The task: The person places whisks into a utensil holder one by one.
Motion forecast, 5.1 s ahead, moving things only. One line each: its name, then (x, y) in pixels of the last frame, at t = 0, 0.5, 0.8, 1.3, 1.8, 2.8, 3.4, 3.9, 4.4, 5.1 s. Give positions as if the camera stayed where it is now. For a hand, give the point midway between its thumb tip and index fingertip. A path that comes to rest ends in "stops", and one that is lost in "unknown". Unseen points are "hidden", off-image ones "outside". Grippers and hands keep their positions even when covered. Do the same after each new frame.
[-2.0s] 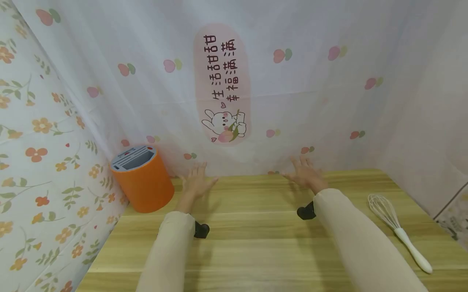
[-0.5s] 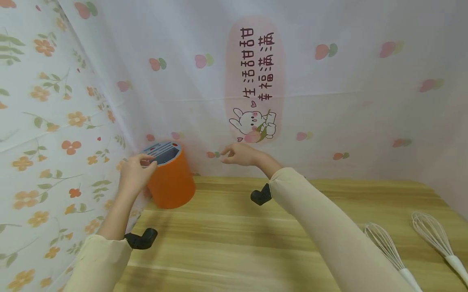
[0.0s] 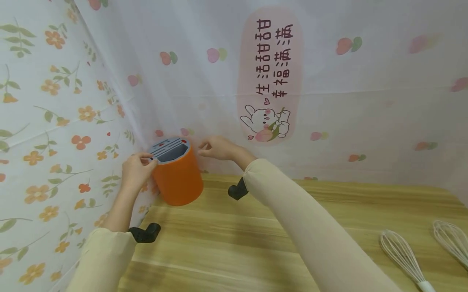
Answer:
orange utensil holder: (177, 172) (176, 171) (175, 171) (182, 172) (199, 179) (239, 193) (265, 199) (294, 205) (318, 218) (331, 234)
left hand: (155, 159) (157, 159) (157, 159) (164, 161) (182, 167) (220, 176) (248, 181) (275, 187) (299, 201) (309, 216)
right hand: (199, 152) (184, 151) (185, 151) (192, 154) (210, 161) (252, 172) (281, 180) (313, 195) (344, 216) (377, 224)

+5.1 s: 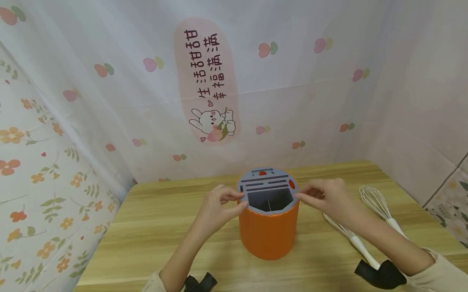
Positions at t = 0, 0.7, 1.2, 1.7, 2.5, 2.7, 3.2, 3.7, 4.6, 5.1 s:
white whisk: (351, 235) (351, 235) (353, 237) (344, 222) (312, 186) (298, 180) (266, 170) (241, 174) (245, 190) (246, 192)
right hand: (300, 200) (374, 244) (374, 256) (362, 242) (326, 207) (312, 200) (283, 188) (258, 190) (258, 204) (259, 204)

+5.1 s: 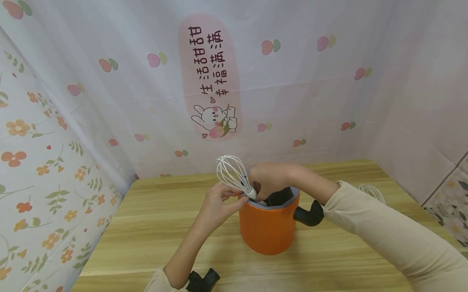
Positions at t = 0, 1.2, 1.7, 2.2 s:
white whisk: (247, 188) (262, 200) (269, 202) (269, 202)
right hand: (259, 200) (279, 192) (296, 188) (323, 185)

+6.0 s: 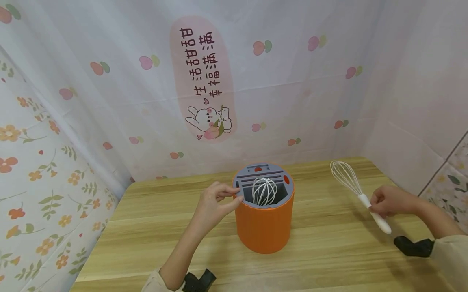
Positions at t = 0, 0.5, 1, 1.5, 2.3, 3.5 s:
white whisk: hidden (338, 184) (315, 181) (288, 171) (263, 163) (274, 178)

